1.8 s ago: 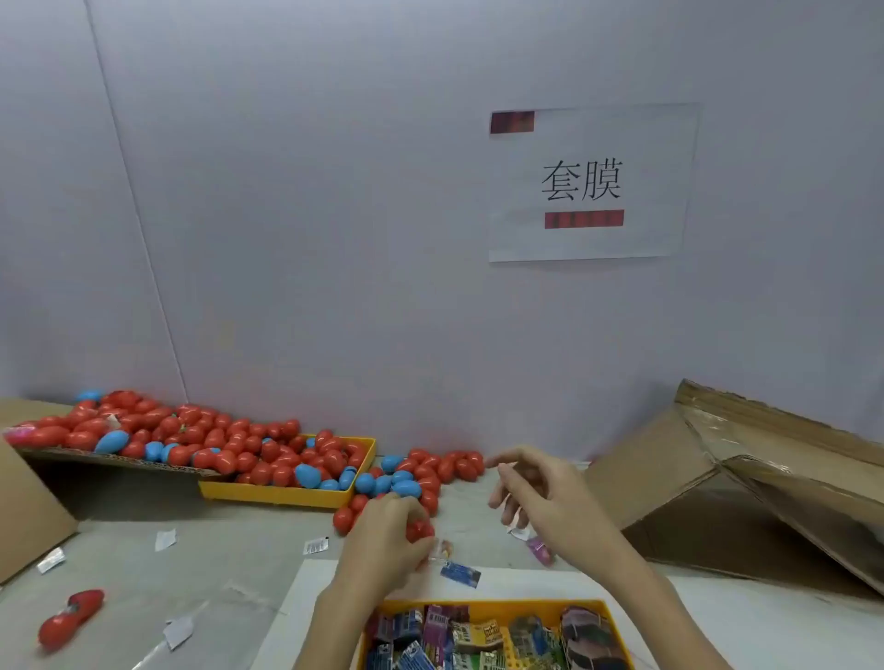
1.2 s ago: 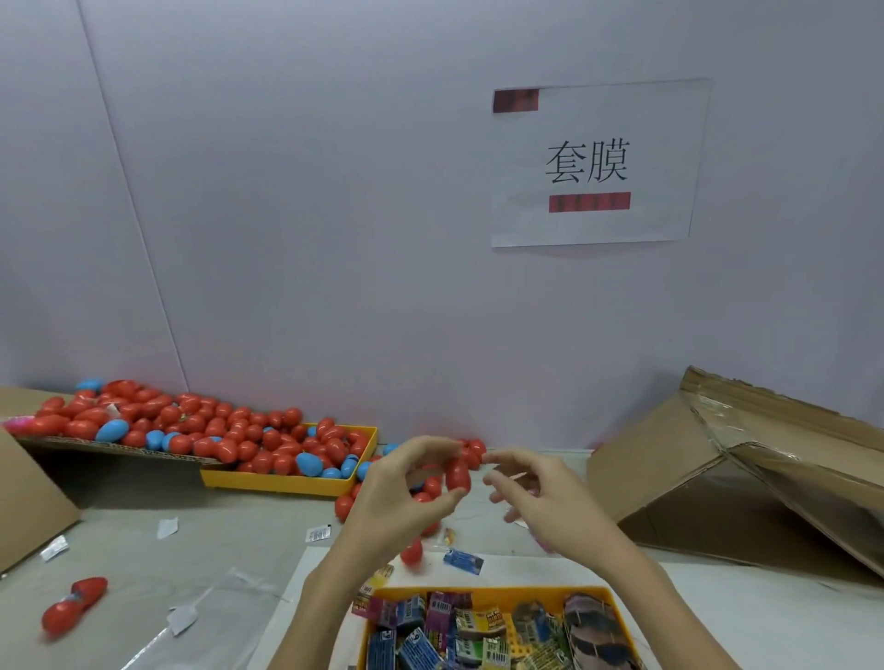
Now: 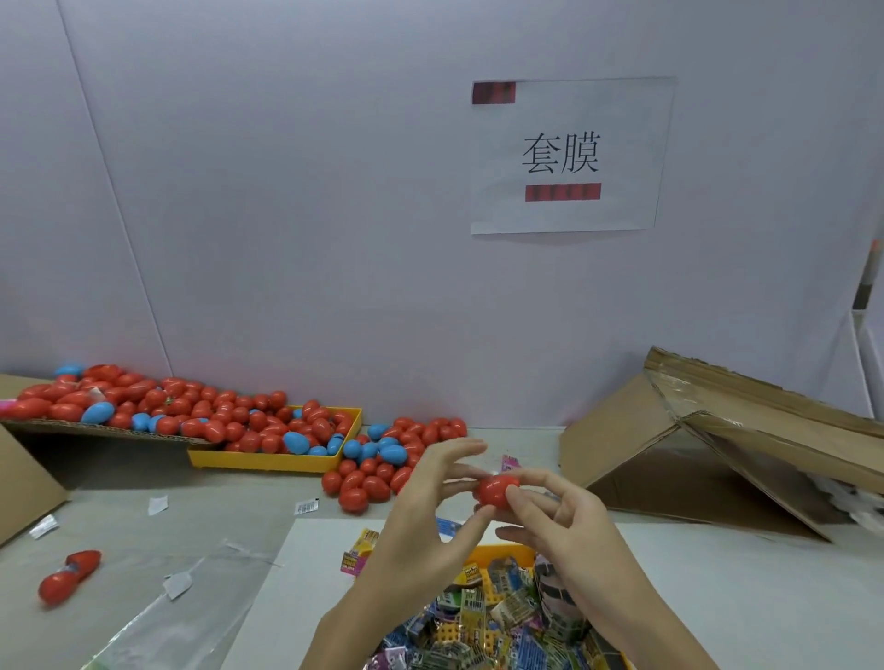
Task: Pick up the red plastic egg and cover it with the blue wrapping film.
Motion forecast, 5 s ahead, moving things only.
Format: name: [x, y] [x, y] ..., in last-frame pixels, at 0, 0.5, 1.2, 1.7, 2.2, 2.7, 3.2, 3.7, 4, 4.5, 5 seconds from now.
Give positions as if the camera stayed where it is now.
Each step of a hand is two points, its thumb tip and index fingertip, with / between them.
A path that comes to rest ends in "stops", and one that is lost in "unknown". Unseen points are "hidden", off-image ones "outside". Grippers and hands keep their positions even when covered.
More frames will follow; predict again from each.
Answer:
red plastic egg: [497, 490] [492, 491] [501, 484] [498, 488] [462, 488] [452, 500] [463, 511] [477, 511] [471, 507] [455, 503] [471, 494]
blue wrapping film: hidden hidden hidden hidden hidden [502, 566] [501, 492] [502, 509] [509, 517] [496, 504] [507, 496]
left hand: [494, 504]/[487, 444] [498, 511]/[497, 456] [520, 519]/[501, 450] [499, 509]/[504, 449] [463, 484]/[473, 458] [446, 487]/[454, 484] [452, 489]/[484, 496] [492, 491]/[504, 488] [500, 511]/[501, 492] [485, 500]/[480, 500] [471, 489]/[488, 472]
right hand: [505, 486]/[498, 474] [501, 493]/[492, 471] [512, 483]/[488, 468] [513, 481]/[482, 468] [490, 513]/[477, 496] [486, 557]/[493, 557] [517, 489]/[501, 486] [502, 501]/[480, 509] [503, 510]/[481, 508] [518, 480]/[490, 494] [512, 494]/[507, 483]

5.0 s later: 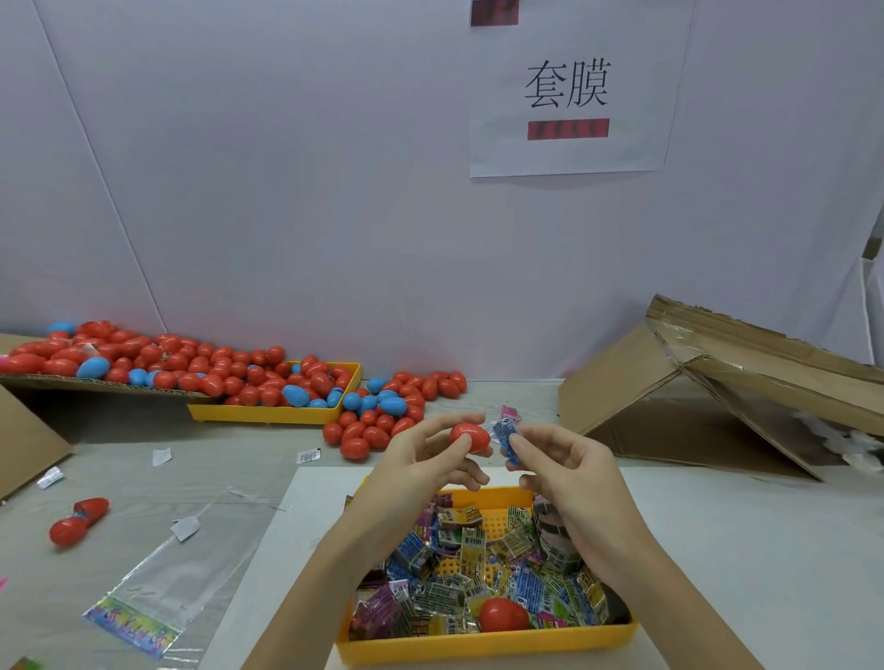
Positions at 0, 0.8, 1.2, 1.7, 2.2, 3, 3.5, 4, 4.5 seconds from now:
red plastic egg: [471, 438] [481, 459] [493, 470] [488, 462] [491, 465] [493, 456] [493, 457] [491, 458] [480, 449]
left hand: [472, 433]/[488, 417] [484, 458]/[504, 431] [504, 473]/[504, 456] [498, 455]/[505, 447] [505, 457]/[505, 438] [500, 455]/[502, 427] [502, 457]/[501, 430] [500, 460]/[497, 434] [494, 454]/[482, 427]

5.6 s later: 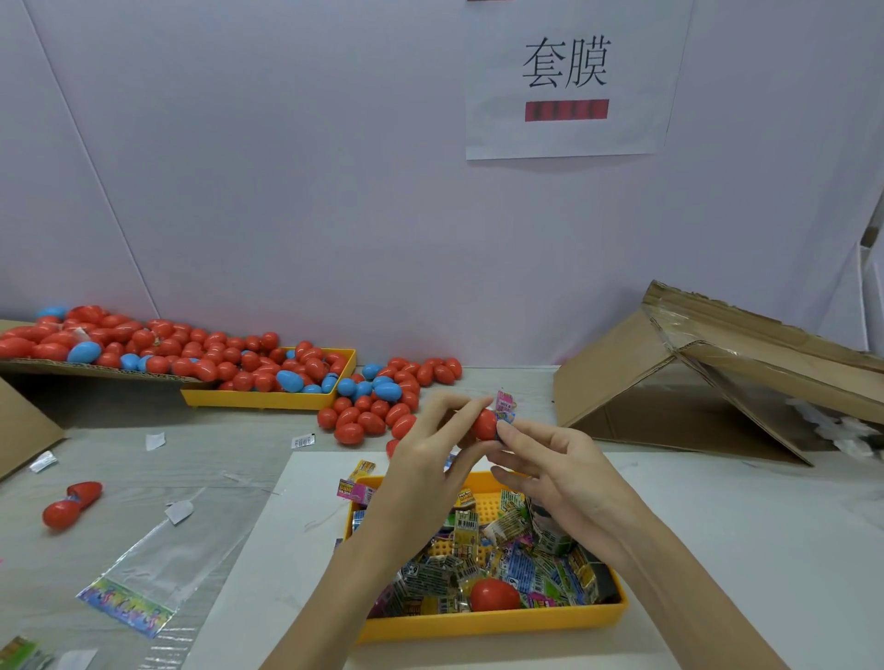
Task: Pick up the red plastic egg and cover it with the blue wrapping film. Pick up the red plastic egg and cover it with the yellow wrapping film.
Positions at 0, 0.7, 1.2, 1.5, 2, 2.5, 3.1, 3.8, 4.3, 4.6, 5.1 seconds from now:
red plastic egg: [486, 426] [487, 425] [490, 430] [496, 431] [483, 423] [488, 420] [582, 336] [760, 354] hidden hidden hidden
blue wrapping film: [500, 426] [499, 432] [499, 439] [502, 436] [486, 426] [482, 420] [576, 336] [763, 354] hidden hidden hidden
red plastic egg: [394, 448] [394, 448] [394, 448] [394, 448] hidden hidden hidden [397, 460] [433, 427] [484, 431] [486, 432]
left hand: [489, 439]/[489, 391] [492, 435]/[500, 383] [487, 434]/[500, 393] [482, 434]/[498, 390] [476, 431]/[490, 385] [466, 413]/[474, 391] [419, 412]/[427, 406] [403, 447]/[398, 443] [440, 432]/[434, 395] [482, 445]/[484, 398] [486, 450]/[487, 399]
right hand: [499, 423]/[478, 424] [495, 426]/[464, 440] [496, 422]/[466, 439] [497, 421]/[477, 431] [489, 424]/[475, 407] [483, 436]/[483, 397] [577, 354]/[582, 322] [574, 377]/[549, 358] [503, 443]/[488, 419] [493, 436]/[486, 414] [494, 434]/[480, 410]

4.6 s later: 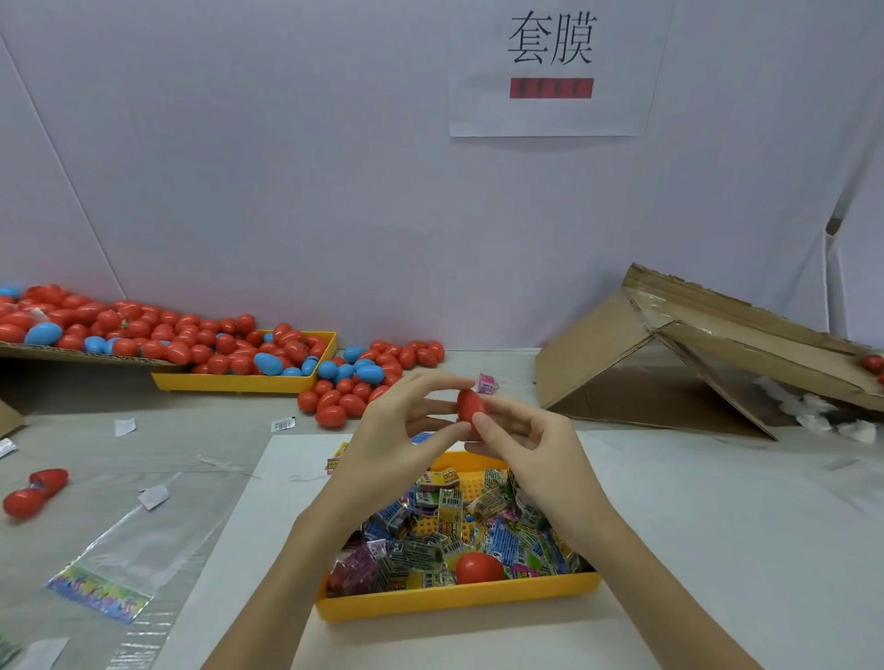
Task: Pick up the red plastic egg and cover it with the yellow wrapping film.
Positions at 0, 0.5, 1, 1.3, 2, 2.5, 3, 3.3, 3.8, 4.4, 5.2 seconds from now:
red plastic egg: [470, 407] [471, 409] [480, 416] [484, 418] [446, 395] [432, 404] [431, 414] [425, 429] [436, 451] [435, 458] [473, 429]
yellow wrapping film: hidden hidden hidden hidden [453, 513] [452, 487] [466, 483] [475, 476] [480, 451] [498, 433] [492, 415]
left hand: [467, 423]/[469, 376] [471, 427]/[472, 377] [481, 433]/[483, 392] [474, 442]/[492, 398] [446, 397]/[453, 371] [424, 391]/[444, 379] [436, 406]/[451, 394] [442, 419]/[455, 432] [473, 467]/[461, 462] [471, 436]/[475, 441] [485, 432]/[486, 400]
right hand: [478, 413]/[471, 392] [479, 412]/[465, 388] [469, 421]/[472, 410] [469, 425]/[483, 415] [439, 499]/[454, 489] [465, 458]/[446, 443] [471, 464]/[472, 459] [471, 459]/[462, 458] [486, 435]/[479, 435] [501, 423]/[490, 417] [498, 405]/[496, 390]

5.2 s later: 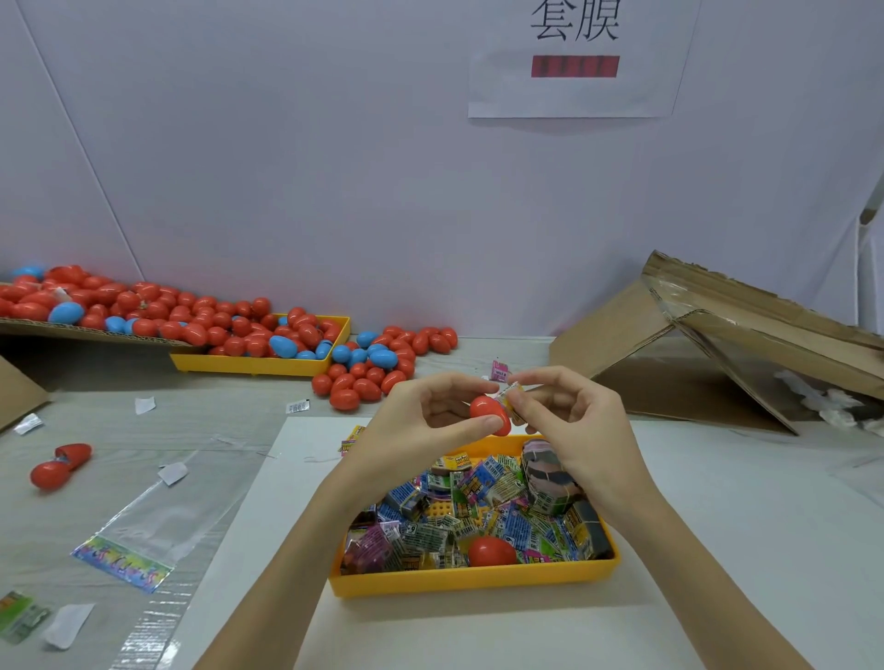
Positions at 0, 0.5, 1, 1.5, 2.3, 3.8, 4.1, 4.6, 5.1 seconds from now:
red plastic egg: [489, 414] [485, 415] [480, 407] [479, 407] [481, 409] [484, 406] [481, 406] [480, 394] [488, 398]
left hand: [501, 418]/[502, 386] [499, 416]/[499, 390] [498, 406]/[494, 387] [495, 409]/[492, 378] [497, 406]/[493, 385] [494, 414]/[490, 382] [491, 414]/[487, 381] [487, 405]/[487, 367] [503, 418]/[497, 380]
right hand: [514, 391]/[512, 376] [507, 395]/[506, 377] [503, 398]/[497, 384] [518, 384]/[500, 395] [503, 397]/[494, 405] [509, 406]/[498, 401] [507, 411]/[501, 406] [498, 410]/[483, 410] [504, 407]/[478, 425]

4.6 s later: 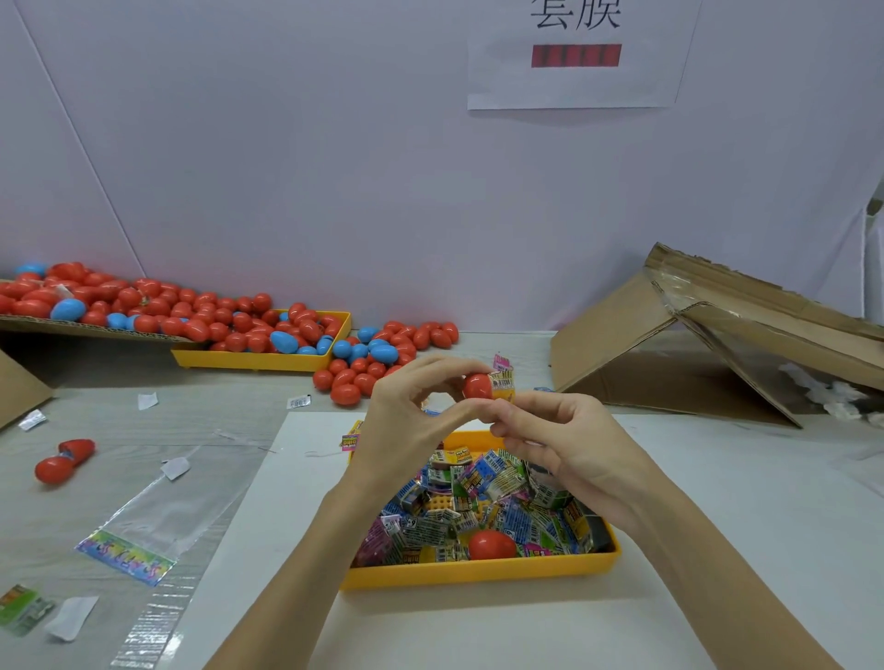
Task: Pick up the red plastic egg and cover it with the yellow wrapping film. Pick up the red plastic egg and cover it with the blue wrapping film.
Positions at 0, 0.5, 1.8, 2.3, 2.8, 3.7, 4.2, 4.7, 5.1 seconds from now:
red plastic egg: [479, 388] [488, 392] [503, 394] [504, 401] [512, 375] [828, 338] hidden hidden hidden
yellow wrapping film: [501, 384] [510, 396] [506, 394] [500, 400] [508, 375] [824, 338] hidden hidden hidden
red plastic egg: hidden [401, 388] [401, 388] hidden hidden hidden [405, 386] [486, 406] [492, 408]
left hand: [487, 399]/[486, 361] [503, 412]/[497, 374] [486, 399]/[499, 351] [483, 390]/[498, 362] [471, 374]/[487, 343] [432, 398]/[438, 401] [403, 399]/[402, 399] [501, 430]/[492, 382] [512, 427]/[500, 378]
right hand: [497, 404]/[482, 404] [504, 401]/[478, 419] [504, 378]/[480, 400] [485, 411]/[491, 379] [497, 390]/[503, 360] [505, 374]/[485, 356] [394, 391]/[388, 383] [494, 382]/[475, 387] [504, 387]/[487, 386]

